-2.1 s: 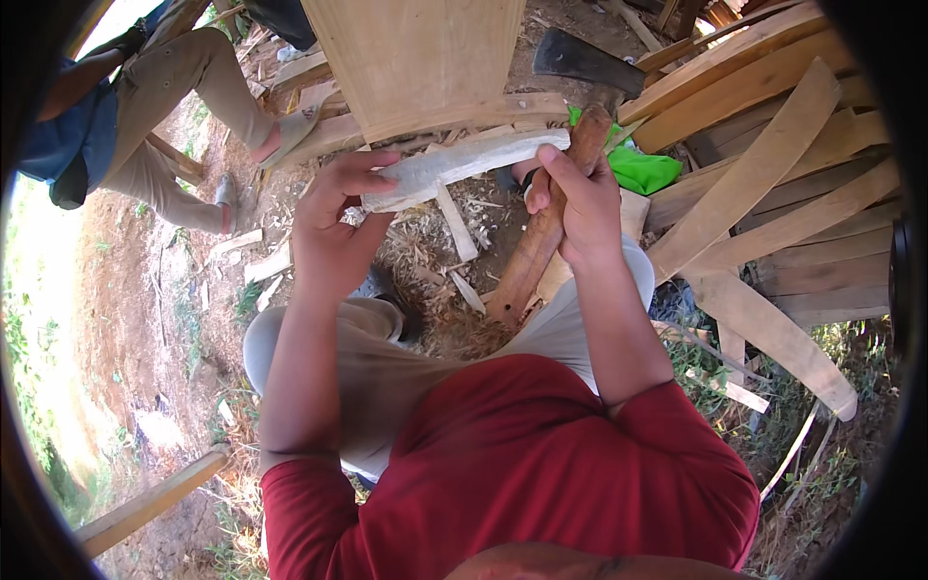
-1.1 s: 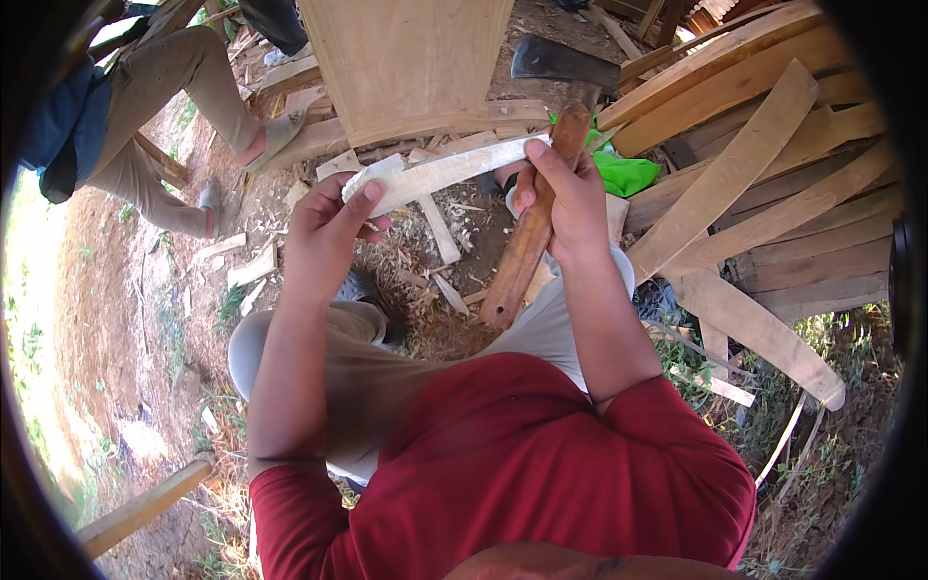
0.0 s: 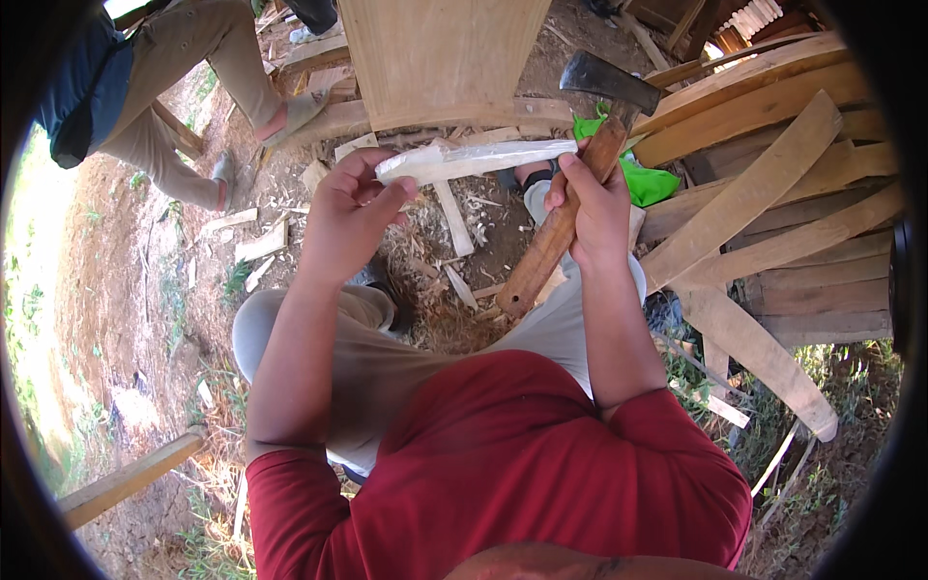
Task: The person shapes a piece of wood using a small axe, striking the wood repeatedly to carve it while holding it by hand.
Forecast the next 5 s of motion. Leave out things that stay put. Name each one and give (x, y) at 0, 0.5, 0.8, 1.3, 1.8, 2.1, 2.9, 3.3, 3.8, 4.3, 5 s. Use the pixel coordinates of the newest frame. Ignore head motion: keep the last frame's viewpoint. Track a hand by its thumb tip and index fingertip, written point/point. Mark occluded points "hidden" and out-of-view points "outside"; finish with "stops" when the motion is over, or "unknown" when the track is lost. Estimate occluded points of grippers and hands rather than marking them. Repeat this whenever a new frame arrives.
small axe with wooden handle: (597, 154) (602, 157) (604, 157) (607, 158) (573, 165) (501, 243) (501, 280) (498, 285) (502, 289) (504, 337) (576, 275)
pale tapered piece of carved wood: (471, 159) (478, 160) (479, 164) (496, 190) (465, 166) (441, 172) (454, 191) (458, 188) (466, 186) (470, 246) (460, 300)
left hand: (407, 182)/(400, 160) (409, 195)/(406, 165) (414, 203)/(414, 167) (449, 220)/(455, 227) (445, 201)/(457, 206) (449, 219)/(457, 211) (474, 257)/(469, 235) (480, 260)/(471, 238) (487, 264)/(480, 239) (491, 318)/(485, 293) (487, 356)/(476, 341)
right hand: (562, 158)/(579, 151) (562, 156)/(583, 146) (566, 159)/(584, 145) (576, 156)/(590, 139) (549, 188)/(558, 171) (512, 256)/(513, 224) (490, 280)/(476, 230) (492, 282)/(474, 237) (500, 283)/(482, 235) (502, 337)/(488, 292) (573, 288)/(563, 234)

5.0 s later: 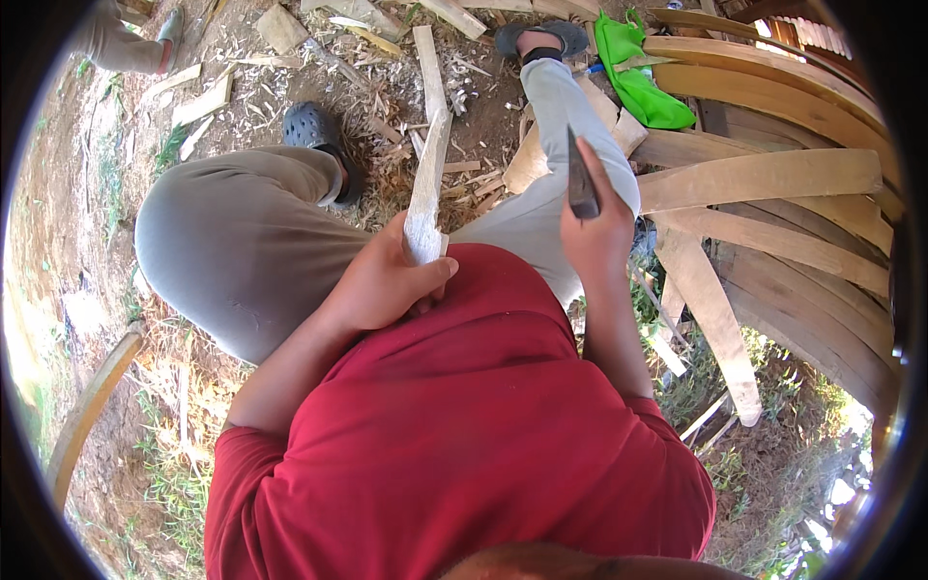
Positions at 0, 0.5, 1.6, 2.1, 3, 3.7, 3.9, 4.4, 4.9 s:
small axe with wooden handle: (581, 188) (472, 265) (472, 276) (462, 288) (461, 281) (471, 282) (465, 257) (473, 287) (614, 126)
pale tapered piece of carved wood: (428, 188) (432, 175) (428, 176) (437, 177) (433, 176) (427, 175) (439, 168) (432, 175) (447, 194)
left hand: (454, 268)/(440, 243) (460, 252)/(451, 218) (459, 260)/(452, 213) (462, 266)/(457, 228) (460, 256)/(452, 218) (454, 264)/(443, 223) (464, 271)/(450, 224) (461, 264)/(450, 223) (461, 286)/(451, 232)
right hand: (571, 202)/(581, 137) (474, 282)/(447, 219) (478, 279)/(451, 227) (472, 281)/(436, 238) (473, 281)/(437, 232) (485, 284)/(446, 226) (493, 244)/(451, 199) (485, 284)/(441, 232) (586, 98)/(569, 52)

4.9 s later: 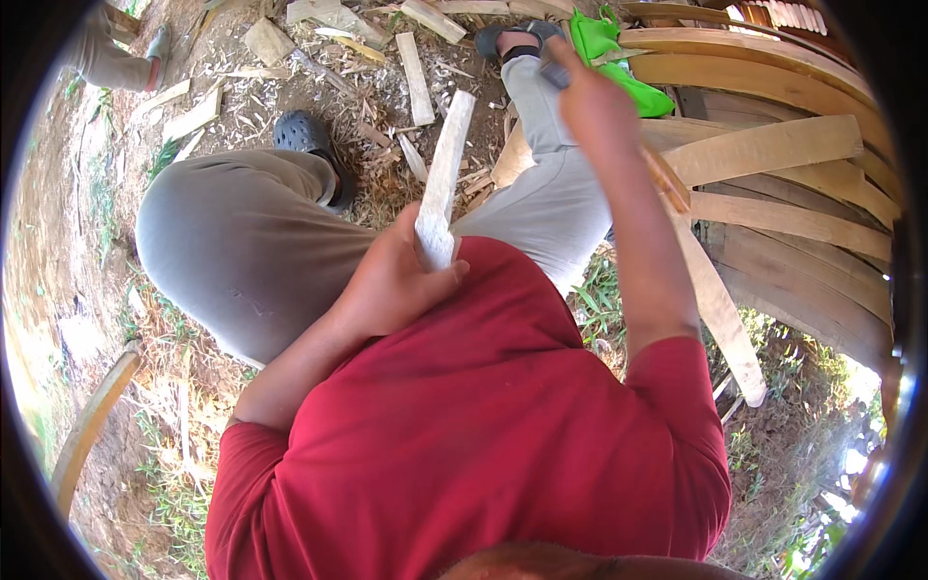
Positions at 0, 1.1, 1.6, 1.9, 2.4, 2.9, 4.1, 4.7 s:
small axe with wooden handle: (594, 110) (452, 238) (528, 211) (459, 254) (449, 261) (665, 33) (625, 20) (438, 243)
pale tapered piece of carved wood: (442, 180) (409, 149) (407, 163) (407, 153) (414, 159) (428, 167) (439, 171) (416, 152)
left hand: (462, 267)/(448, 217) (453, 244)/(435, 202) (445, 241)/(431, 200) (446, 233)/(434, 187) (447, 240)/(437, 204) (454, 244)/(433, 202) (458, 250)/(447, 205) (434, 227)/(437, 195)
right hand: (566, 86)/(548, 45) (463, 234)/(416, 194) (515, 201)/(479, 145) (456, 277)/(424, 213) (458, 272)/(415, 223) (640, 20)/outside (613, 19)/outside (451, 250)/(411, 199)

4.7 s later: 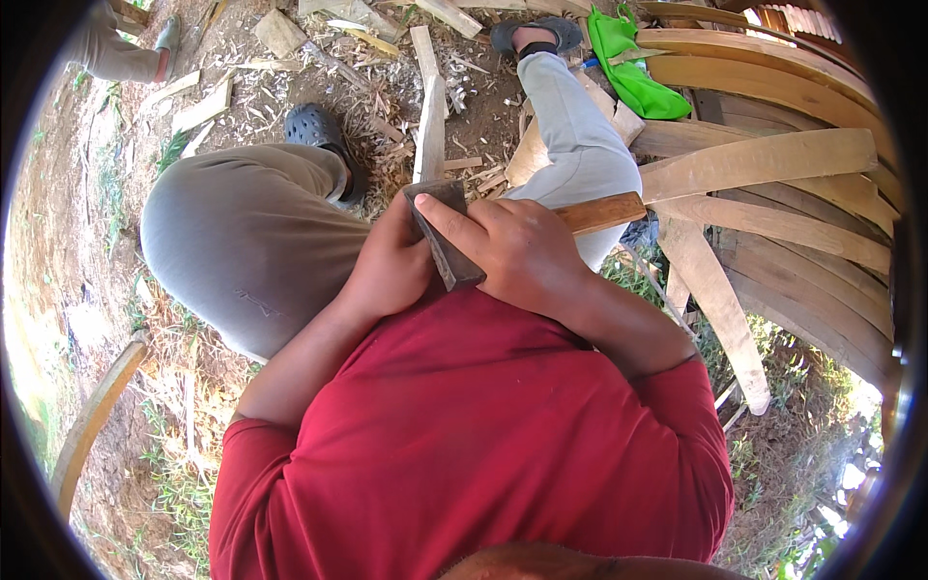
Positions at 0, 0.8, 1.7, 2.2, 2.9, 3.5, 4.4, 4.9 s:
small axe with wooden handle: (451, 246) (627, 93) (467, 250) (429, 254) (418, 271) (422, 261) (449, 190) (422, 247)
pale tapered piece of carved wood: (431, 151) (423, 146) (418, 156) (442, 155) (439, 165) (434, 165) (425, 178) (437, 159)
left hand: (447, 228)/(450, 195) (438, 207)/(445, 181) (436, 218)/(435, 190) (448, 247)/(440, 201) (451, 269)/(444, 218) (444, 252)/(440, 207) (441, 247)/(438, 202) (440, 255)/(440, 214)
right hand: (463, 253)/(424, 201) (597, 85)/(600, 55) (493, 273)/(447, 199) (464, 276)/(404, 235) (461, 299)/(393, 268) (466, 285)/(399, 246) (476, 250)/(421, 198) (464, 285)/(403, 245)

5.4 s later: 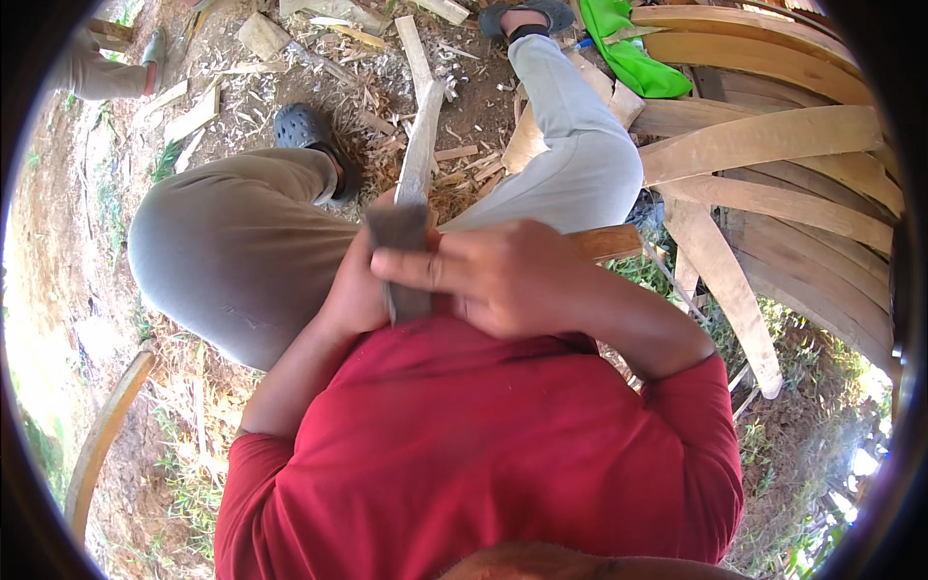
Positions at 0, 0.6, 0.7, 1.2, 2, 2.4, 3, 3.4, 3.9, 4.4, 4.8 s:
small axe with wooden handle: (406, 268) (415, 250) (415, 243) (420, 214) (412, 259) (512, 158) (414, 253) (436, 242) (626, 75) (569, 155) (460, 201)
pale tapered piece of carved wood: (418, 159) (418, 153) (419, 154) (423, 134) (434, 160) (439, 181) (426, 149) (438, 147) (423, 159) (417, 147) (419, 133)
left hand: (431, 253)/(425, 209) (425, 247)/(421, 197) (424, 249)/(422, 202) (423, 247)/(417, 197) (444, 283)/(435, 222) (441, 250)/(436, 213) (429, 249)/(427, 210) (440, 246)/(435, 193) (431, 223)/(436, 206) (419, 212)/(426, 185) (431, 180)/(436, 170)
right hand: (456, 296)/(379, 264) (464, 274)/(395, 231) (456, 278)/(388, 235) (457, 264)/(392, 212) (459, 290)/(384, 251) (522, 168)/(489, 121) (470, 283)/(393, 237) (481, 261)/(413, 225) (626, 90)/(631, 41) (527, 165)/(526, 99) (461, 214)/(427, 156)

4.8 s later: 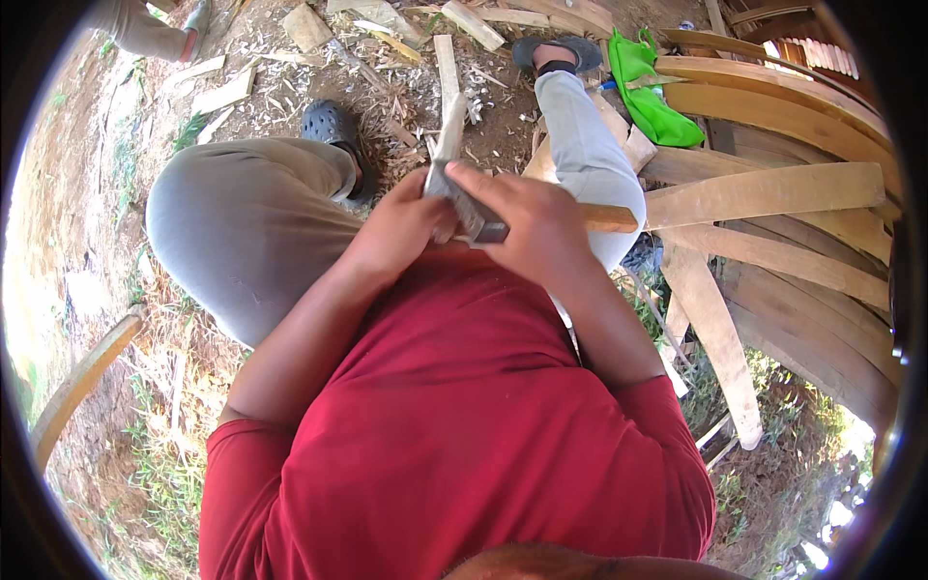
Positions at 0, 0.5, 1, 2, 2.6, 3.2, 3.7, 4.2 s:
small axe with wooden handle: (478, 213) (472, 64) (458, 115) (469, 122) (466, 101) (475, 119) (474, 123) (474, 95)
pale tapered piece of carved wood: (448, 145) (424, 95) (437, 103) stops
left hand: (453, 191)/(458, 183) (426, 120)/(418, 120) (433, 105)/(424, 100) (423, 85)/(420, 98) (425, 82)/(424, 97) (420, 85)/(421, 97) stops
right hand: (477, 226)/(455, 166) (464, 75)/(463, 58) (451, 118)/(450, 101) (451, 73)/(450, 95) (449, 68)/(446, 89) (459, 65)/(454, 82) (458, 65)/(449, 84) (451, 78)/(458, 89)

